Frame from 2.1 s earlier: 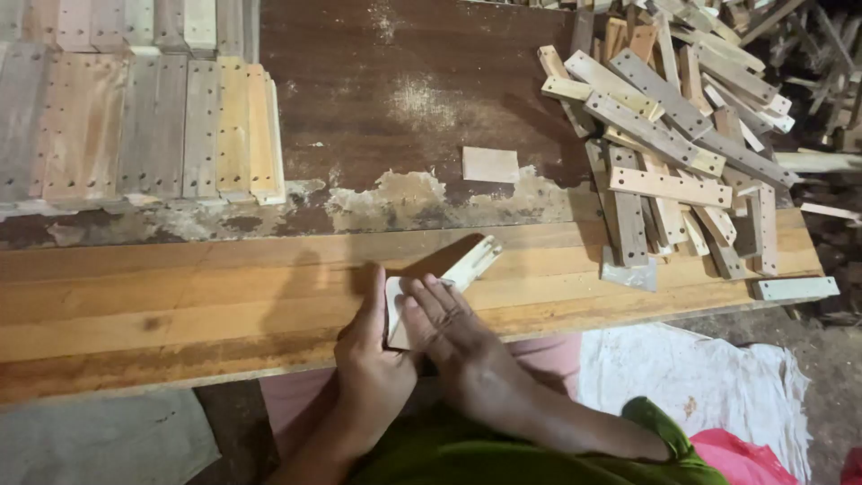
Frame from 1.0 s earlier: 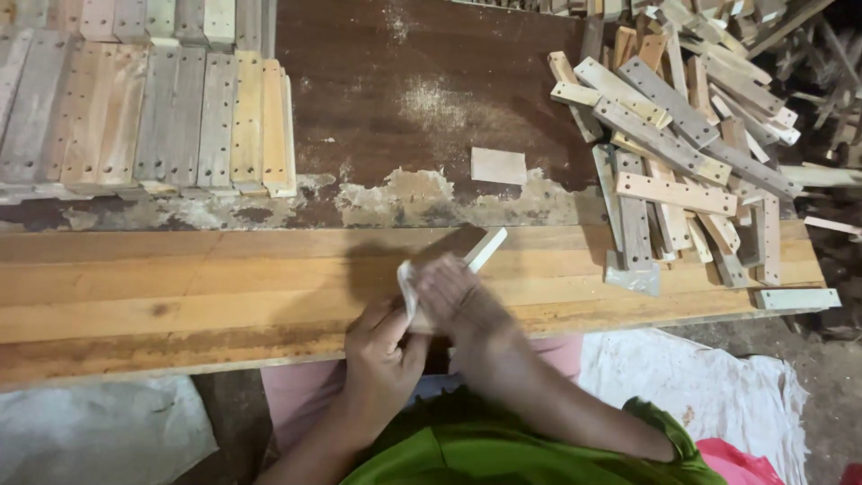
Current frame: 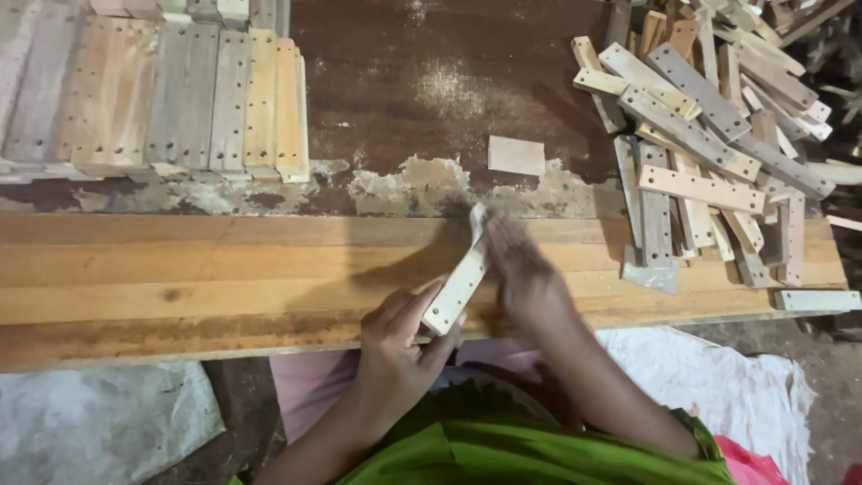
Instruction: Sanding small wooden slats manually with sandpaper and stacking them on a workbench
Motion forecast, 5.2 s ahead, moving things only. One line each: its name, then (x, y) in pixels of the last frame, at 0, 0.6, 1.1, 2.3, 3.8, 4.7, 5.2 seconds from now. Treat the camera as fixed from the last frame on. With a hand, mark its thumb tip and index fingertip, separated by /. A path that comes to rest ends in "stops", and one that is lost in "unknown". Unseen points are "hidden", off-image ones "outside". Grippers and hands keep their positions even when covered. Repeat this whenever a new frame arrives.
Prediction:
cream wooden slat: (459, 286) (420, 260) (75, 104) (65, 77) stops
pinkish wooden slat: (702, 190) (702, 190) (702, 190) (702, 190) (434, 256) (428, 248) (424, 256)
folded sandpaper: (480, 229) (524, 218) (163, 81) (569, 238) (458, 241) (413, 294) (460, 222)
left hand: (458, 317)/(442, 285) (418, 302)/(389, 271) (95, 183)/(32, 148) (524, 192)/(519, 160) (423, 302)/(361, 248) (419, 308)/(352, 249) (416, 305)/(356, 242)
right hand: (505, 285)/(477, 247) (536, 196)/(517, 204) (106, 51)/(134, 59) (559, 239)/(582, 224) (441, 298)/(445, 239) (433, 316)/(407, 292) (481, 238)/(454, 220)

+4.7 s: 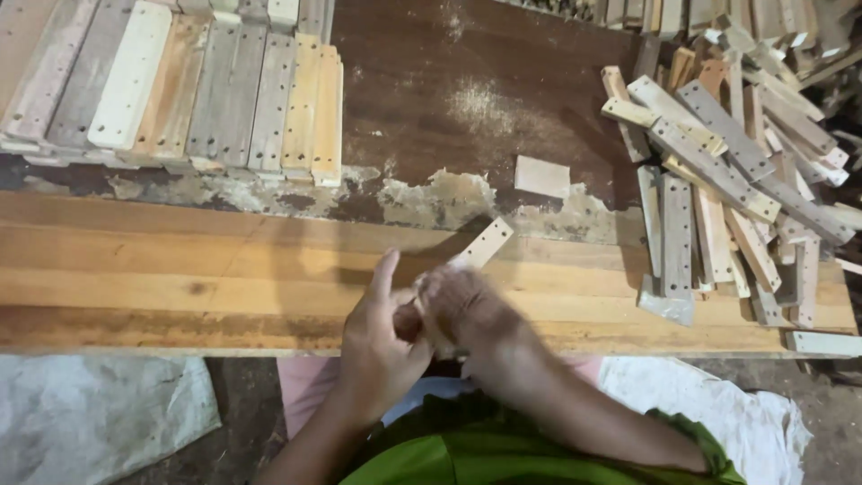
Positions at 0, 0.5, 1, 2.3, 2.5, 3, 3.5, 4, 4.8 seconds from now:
pinkish wooden slat: (465, 264) (461, 272) (460, 275) (481, 279) (485, 273) (480, 282) (487, 283) (474, 286) (475, 283)
folded sandpaper: (435, 307) (485, 239) (490, 236) (508, 238) (428, 316) (499, 235) (510, 242) (507, 251) (469, 287)
left hand: (447, 323)/(389, 259) (446, 319)/(391, 253) (442, 315)/(389, 250) (445, 313)/(436, 299) (434, 317)/(427, 314) (439, 318)/(435, 301) (445, 320)/(441, 301) (446, 320)/(428, 292) (442, 322)/(422, 290)
right hand: (454, 331)/(429, 304) (505, 256)/(481, 237) (504, 273)/(485, 220) (518, 269)/(501, 227) (470, 323)/(434, 287) (515, 265)/(497, 230) (535, 258)/(507, 225) (514, 269)/(515, 237) (494, 325)/(460, 281)

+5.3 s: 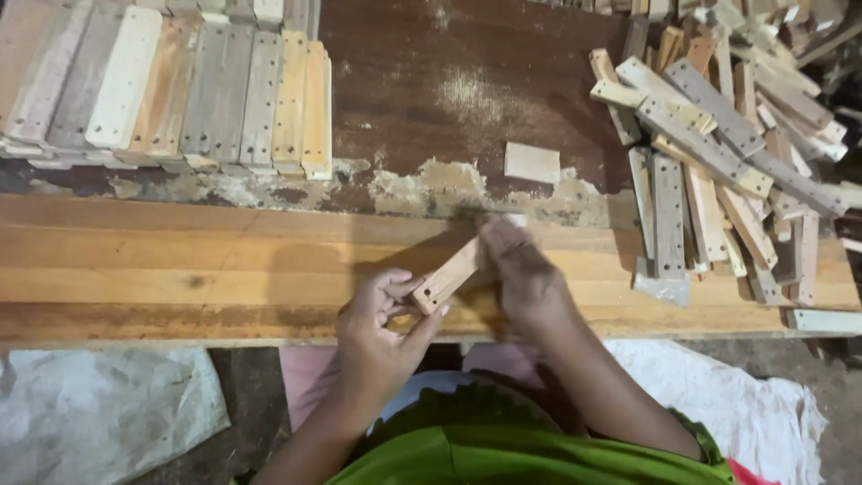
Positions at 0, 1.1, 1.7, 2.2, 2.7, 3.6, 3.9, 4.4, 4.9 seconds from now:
pinkish wooden slat: (459, 269) (461, 266) (455, 269) (466, 266) (465, 263) (461, 279) (469, 264) (355, 217) (145, 94)
folded sandpaper: (498, 234) (423, 313) (494, 236) (437, 299) (443, 273) (505, 241) (454, 283) (520, 165) (217, 89)
left hand: (436, 309)/(408, 275) (430, 301)/(400, 268) (432, 297)/(416, 276) (428, 311)/(417, 310) (418, 311)/(411, 315) (443, 319)/(425, 298) (435, 315)/(424, 296) (344, 278)/(326, 273) (154, 143)/(131, 126)
right hand: (476, 291)/(472, 237) (458, 323)/(409, 296) (486, 296)/(469, 246) (475, 339)/(429, 292) (466, 320)/(430, 269) (515, 275)/(489, 233) (474, 307)/(455, 273) (507, 169)/(491, 164) (163, 70)/(176, 45)

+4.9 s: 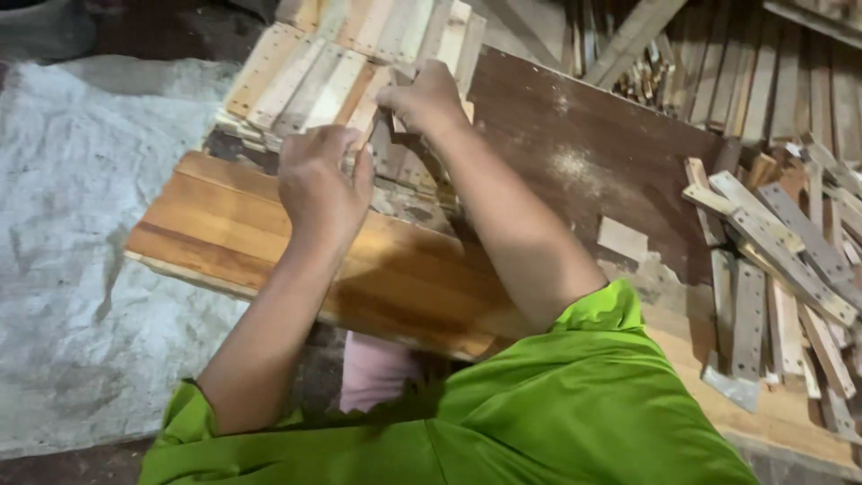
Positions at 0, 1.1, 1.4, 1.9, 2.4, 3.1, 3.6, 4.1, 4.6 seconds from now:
grey wooden slat: (748, 319) (748, 319) (761, 313) (720, 300) (583, 309) (587, 304) (582, 302) (579, 312) (576, 308)
folded sandpaper: (408, 121) (760, 329) (783, 391) (768, 385) (627, 288) (526, 337) (544, 295) (586, 280) (599, 281)
left hand: (365, 151)/(355, 135) (605, 264)/(606, 248) (763, 352)/(736, 325) (705, 334)/(689, 297) (553, 345)/(552, 299) (543, 339)/(547, 313) (541, 338)/(551, 291) (559, 343)/(554, 311) (553, 339)/(547, 308)
right hand: (381, 100)/(390, 85) (734, 298)/(760, 295) (786, 398)/(834, 386) (769, 373)/(803, 374) (638, 310)/(637, 283) (562, 371)/(534, 328) (548, 368)/(534, 315) (600, 316)/(588, 282) (617, 322)/(598, 290)

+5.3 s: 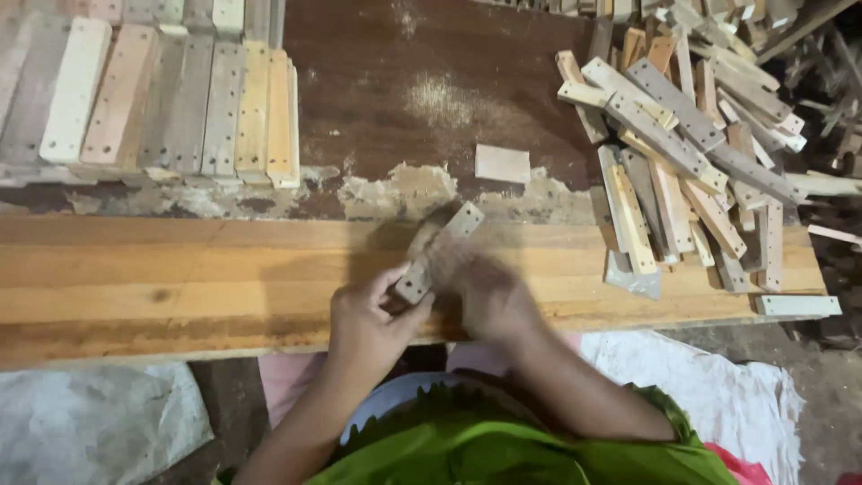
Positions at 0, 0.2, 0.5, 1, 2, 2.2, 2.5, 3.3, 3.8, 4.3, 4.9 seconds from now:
grey wooden slat: (439, 252) (433, 253) (436, 256) (453, 269) (469, 268) (459, 287) (453, 284) (445, 273) (434, 269) (444, 249) (432, 248)
folded sandpaper: (434, 249) (462, 221) (477, 226) (480, 224) (425, 305) (485, 251) (480, 250) (486, 243) (448, 250) (400, 308) (480, 228)
left hand: (426, 302)/(413, 286) (428, 299)/(410, 262) (420, 292)/(409, 258) (430, 300)/(429, 276) (425, 310)/(431, 291) (422, 315)/(435, 288) (442, 323)/(426, 285) (438, 307)/(394, 256) (425, 291)/(385, 238) (419, 291)/(372, 234) (419, 285)/(415, 275)
right hand: (476, 283)/(445, 250) (496, 247)/(467, 218) (501, 247)/(472, 211) (512, 261)/(470, 217) (459, 302)/(429, 272) (505, 265)/(478, 243) (504, 275)/(476, 231) (504, 277)/(481, 236) (477, 279)/(457, 235) (444, 316)/(408, 278) (501, 246)/(485, 209)

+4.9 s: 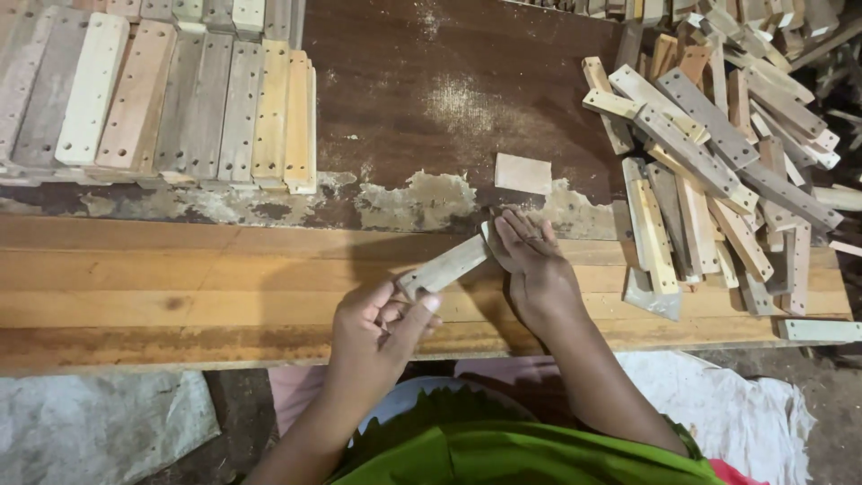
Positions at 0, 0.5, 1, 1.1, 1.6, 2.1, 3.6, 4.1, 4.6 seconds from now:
grey wooden slat: (450, 265) (468, 260) (465, 265) (456, 276) (266, 129) (178, 94) (170, 96) stops
light grey wooden slat: (687, 150) (687, 150) (687, 150) (687, 150) (687, 150) (687, 150) (687, 150) (677, 160) (480, 237)
folded sandpaper: (497, 240) (424, 321) (436, 291) (482, 231) (345, 136) hidden (607, 282) (619, 277) (610, 286)
left hand: (436, 305)/(432, 293) (418, 313)/(436, 296) (411, 326)/(428, 287) (421, 308)/(429, 292) (237, 217)/(246, 204) (154, 178)/(168, 174) (629, 174)/(673, 128) (626, 169)/(646, 145) (457, 272)/(450, 236)
right hand: (519, 260)/(504, 221) (438, 320)/(422, 285) (443, 310)/(429, 269) (501, 264)/(476, 223) (289, 152)/(321, 101) (159, 91)/(174, 62) (605, 272)/(609, 265) (613, 268)/(613, 268) (612, 221)/(653, 180)

